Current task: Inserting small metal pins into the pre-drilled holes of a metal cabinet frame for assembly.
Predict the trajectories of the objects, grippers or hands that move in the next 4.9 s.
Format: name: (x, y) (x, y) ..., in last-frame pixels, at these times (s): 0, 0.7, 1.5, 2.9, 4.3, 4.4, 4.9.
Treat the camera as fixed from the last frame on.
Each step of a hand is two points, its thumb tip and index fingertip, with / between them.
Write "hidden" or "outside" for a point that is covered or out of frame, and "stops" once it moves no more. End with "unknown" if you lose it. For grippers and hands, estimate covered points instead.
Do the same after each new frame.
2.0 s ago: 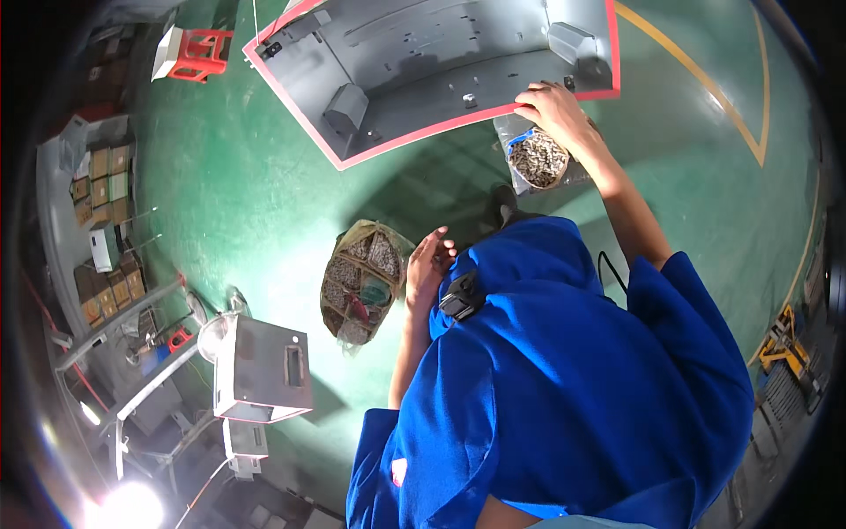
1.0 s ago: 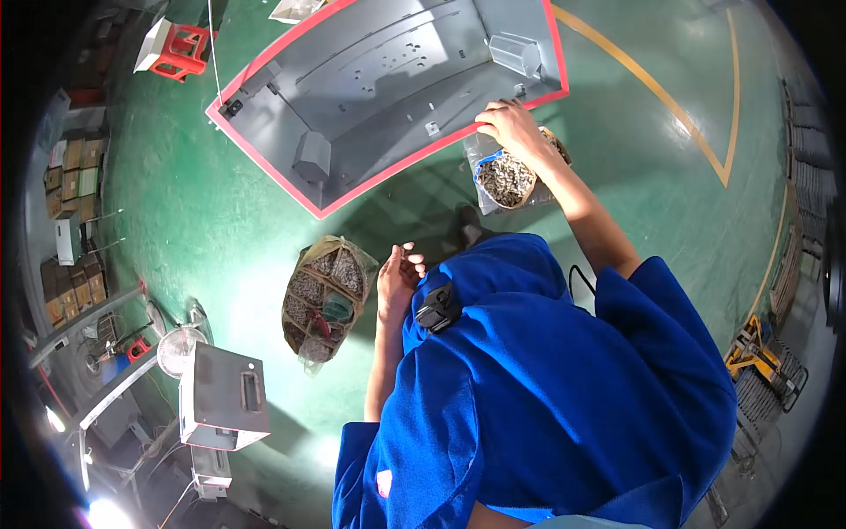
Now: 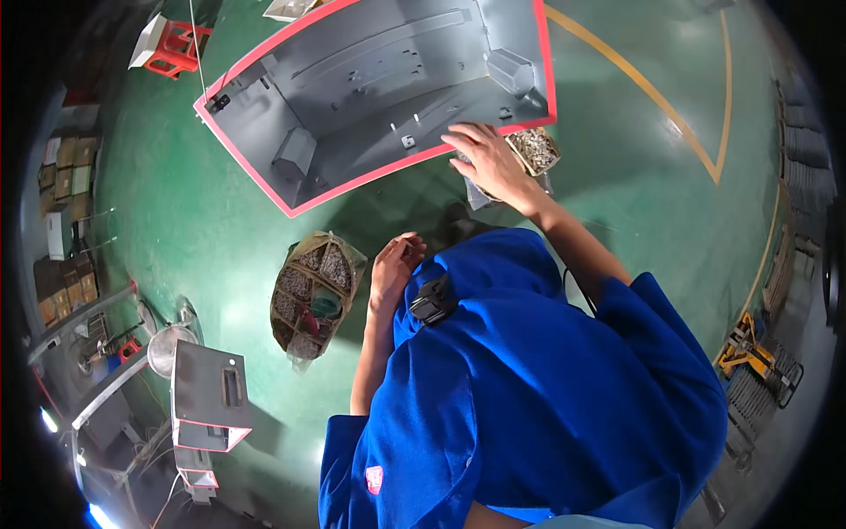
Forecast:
gray metal cabinet with red rim: (379, 93) (368, 111) (368, 111) (344, 115) (338, 128) stops
red plastic stool: hidden hidden hidden (515, 269) (533, 156) stops
left hand: (399, 241)/(411, 234) (430, 207)/(444, 202) (416, 171)/(459, 172) (384, 231)/(383, 226) (364, 245)/(369, 246) (373, 241)/(376, 245) (427, 212)/(432, 217)
right hand: (454, 161)/(448, 142) (444, 209)/(444, 204) (476, 170)/(454, 172) (501, 267)/(500, 270) (498, 150)/(497, 142) (500, 150)/(501, 142) (511, 128)/(507, 132)

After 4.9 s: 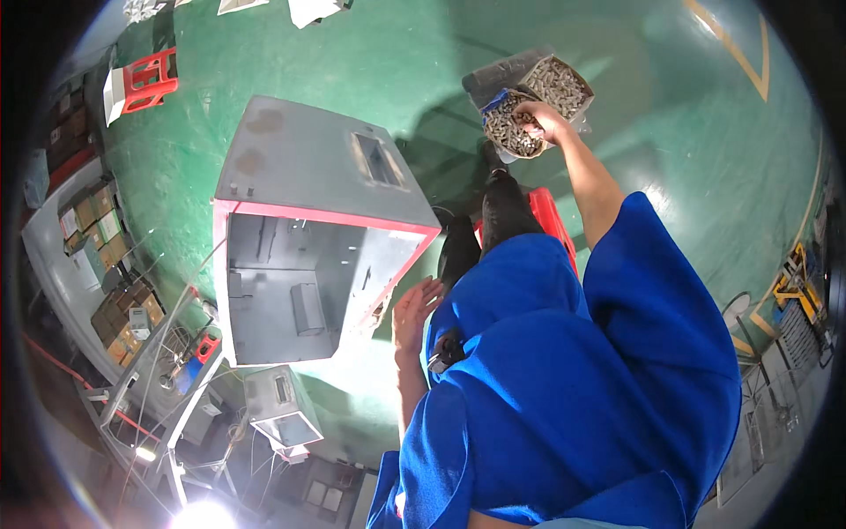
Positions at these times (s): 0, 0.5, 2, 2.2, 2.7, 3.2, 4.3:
handful of small pins: (531, 128) (530, 129) (413, 201) (413, 201) (407, 200) (384, 301) (315, 389)
left hand: (419, 290)/(429, 279) (420, 278)/(433, 265) (394, 184)/(405, 172) (388, 195)/(406, 173) (379, 195)/(395, 183) (354, 269)/(367, 295) (296, 387)/(280, 370)
right hand: (519, 109)/(514, 115) (518, 99)/(521, 114) (485, 32)/(487, 35) (493, 51)/(496, 48) (488, 58)/(488, 55) (457, 189)/(458, 188) (325, 399)/(311, 401)

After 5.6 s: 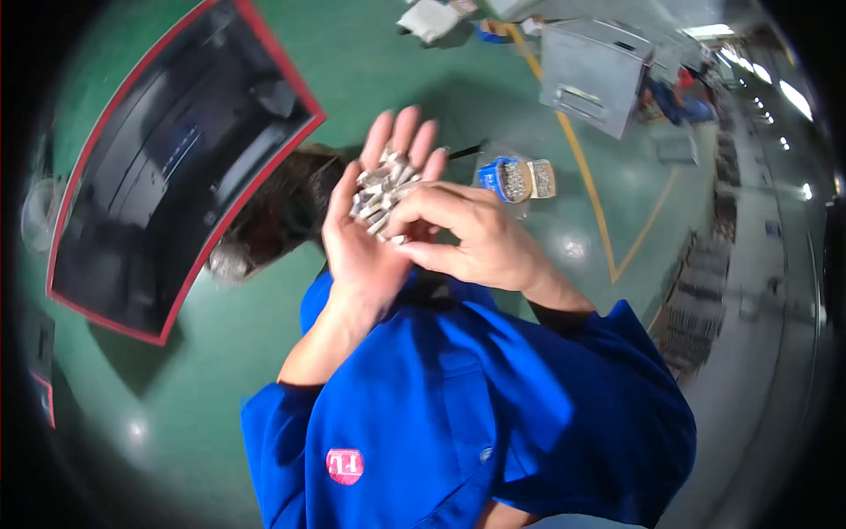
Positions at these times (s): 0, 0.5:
handful of small pins: (385, 194) (452, 164)
left hand: (351, 163)/(387, 112) (437, 135)/(442, 107)
right hand: (409, 241)/(404, 224) (615, 80)/(614, 76)

